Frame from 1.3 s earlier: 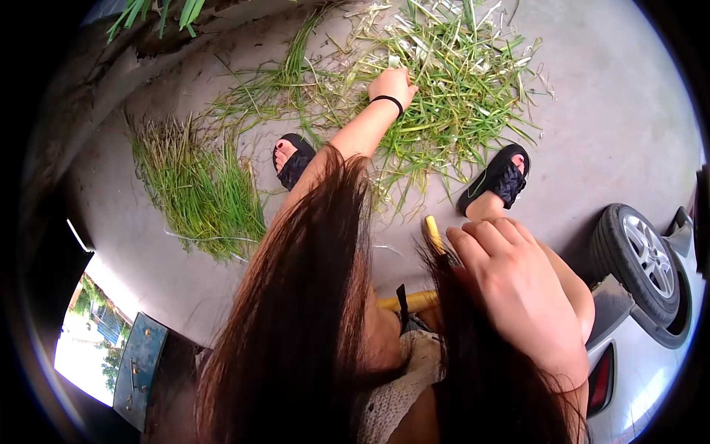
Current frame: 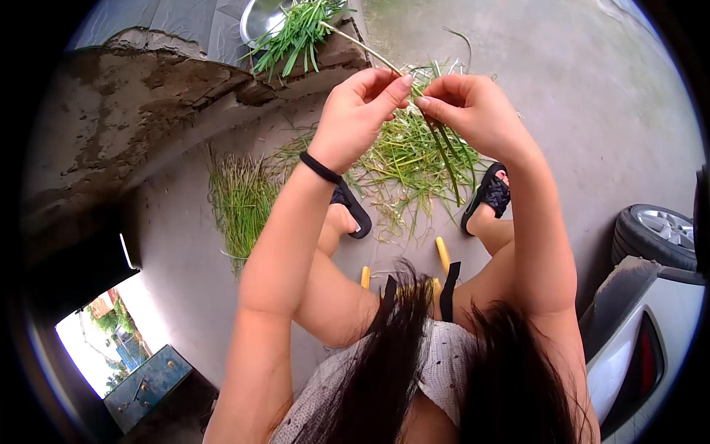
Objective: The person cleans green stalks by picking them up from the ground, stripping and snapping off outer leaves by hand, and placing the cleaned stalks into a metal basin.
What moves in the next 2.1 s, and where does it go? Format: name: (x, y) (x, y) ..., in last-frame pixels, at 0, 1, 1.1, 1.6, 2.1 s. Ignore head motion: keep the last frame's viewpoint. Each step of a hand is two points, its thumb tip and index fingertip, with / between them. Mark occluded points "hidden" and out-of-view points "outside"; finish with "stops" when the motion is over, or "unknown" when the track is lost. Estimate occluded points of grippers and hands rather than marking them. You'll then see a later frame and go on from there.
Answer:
long green stalk: (416, 93) (446, 101) (439, 100) (423, 109) (421, 114)
thin green outer leaf: hidden (308, 66) (372, 73) hidden hidden
left hand: (401, 79)/(404, 79) (273, 56)/(278, 50) (336, 62)/(340, 55) (423, 113)/(426, 114) (421, 112)/(428, 115)
right hand: (426, 102)/(427, 108) (451, 105)/(448, 114) (444, 103)/(440, 114) (436, 98)/(437, 95) (433, 100)/(430, 98)

